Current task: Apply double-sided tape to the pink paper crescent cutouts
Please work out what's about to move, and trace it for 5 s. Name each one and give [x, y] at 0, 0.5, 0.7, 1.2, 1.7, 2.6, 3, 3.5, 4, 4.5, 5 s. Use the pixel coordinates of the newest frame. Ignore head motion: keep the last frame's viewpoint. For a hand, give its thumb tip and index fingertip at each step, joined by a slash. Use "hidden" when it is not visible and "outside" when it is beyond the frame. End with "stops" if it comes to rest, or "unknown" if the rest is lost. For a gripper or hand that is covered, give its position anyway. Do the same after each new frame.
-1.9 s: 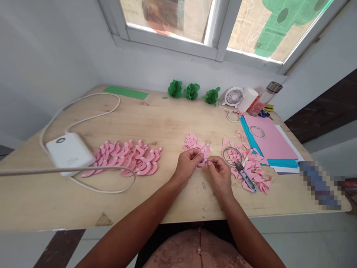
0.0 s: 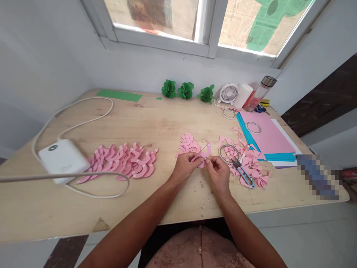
pink paper crescent cutout: [206, 154] [207, 154] [207, 153] [206, 154] [209, 155] [207, 163] [205, 163] [162, 159] [144, 164] [145, 163] [148, 165]
left hand: [206, 160]/[203, 163] [204, 160]/[203, 164] [203, 160]/[203, 163] [203, 159]/[202, 161] [206, 158]/[207, 159] [208, 161]/[208, 162] [209, 162]/[206, 165] [162, 163]/[163, 154] [141, 172]/[140, 168] [143, 170]/[139, 162] [181, 173]/[184, 172]
right hand: [208, 161]/[205, 161] [208, 161]/[205, 162] [209, 161]/[206, 161] [211, 159]/[209, 158] [209, 160]/[209, 162] [212, 159]/[212, 161] [212, 160]/[211, 163] [211, 162]/[209, 159] [213, 175]/[211, 169] [211, 178]/[208, 173] [216, 178]/[212, 173]

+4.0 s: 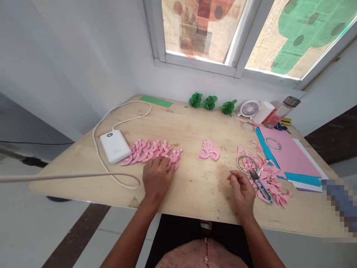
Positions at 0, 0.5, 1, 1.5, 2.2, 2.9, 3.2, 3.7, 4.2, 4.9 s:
thin roll of double-sided tape: [247, 165] [247, 165] [247, 165] [248, 165] [243, 157] [226, 138] [228, 139] [236, 145] [249, 152] [246, 164]
blue-handled thread snips: [261, 187] [261, 187] [261, 187] [259, 181] [269, 177] [233, 174] [250, 169] [258, 179] [267, 176] [270, 164]
left hand: [172, 164]/[170, 161] [173, 163]/[169, 157] [204, 172]/[205, 172] [245, 174]/[245, 175] [244, 168]/[246, 169] [232, 148]/[230, 147] [233, 150]/[232, 150] [239, 154]/[237, 155] [248, 159]/[243, 160] [246, 170]/[244, 169]
right hand: [233, 179]/[231, 173] [230, 182]/[227, 176] [235, 182]/[231, 177] [259, 182]/[261, 179] [269, 179]/[264, 178] [236, 176]/[236, 180] [252, 172]/[252, 175] [258, 172]/[259, 177] [273, 167]/[267, 166] [259, 159]/[258, 161]

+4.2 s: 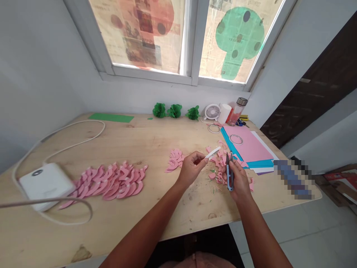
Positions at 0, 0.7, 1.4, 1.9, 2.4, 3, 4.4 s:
thin roll of double-sided tape: [213, 153] [209, 165] [210, 164] [207, 163] [209, 166] [208, 168] [201, 175]
blue-handled thread snips: [229, 171] [227, 161] [229, 162] [225, 173] [222, 179] [219, 170] [214, 172]
left hand: [208, 161]/[206, 162] [207, 172]/[207, 171] [206, 171]/[210, 164] [202, 168]/[207, 162] [204, 170]/[209, 164] [204, 172]/[209, 167] [205, 174]/[203, 178]
right hand: [229, 163]/[227, 162] [216, 159]/[217, 160] [221, 161]/[219, 159] [228, 164]/[215, 169] [221, 167]/[212, 173] [217, 169]/[212, 174] [212, 174]/[211, 182]

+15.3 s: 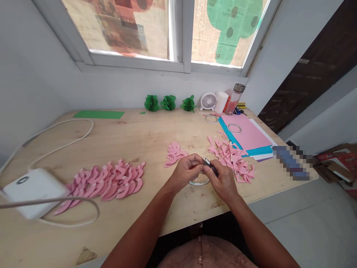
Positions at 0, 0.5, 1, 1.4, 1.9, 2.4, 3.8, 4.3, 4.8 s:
thin roll of double-sided tape: [199, 177] [199, 175] [201, 175] [204, 173] [203, 155] [197, 140] [194, 141] stops
blue-handled thread snips: [212, 167] [217, 166] [218, 165] [222, 164] [227, 161] [234, 162] [210, 167] stops
left hand: [206, 166]/[203, 166] [206, 165]/[204, 164] [209, 169]/[208, 164] [208, 170]/[209, 159] [207, 156]/[211, 148] [202, 145]/[210, 139] [205, 160]/[206, 162] [206, 163]/[206, 161] [205, 164]/[205, 165]
right hand: [205, 168]/[209, 174] [207, 168]/[211, 171] [210, 167]/[213, 171] [214, 166]/[217, 169] [221, 160]/[220, 158] [227, 160]/[225, 161] [216, 172]/[213, 170] [208, 172]/[208, 175] [205, 174]/[205, 177]

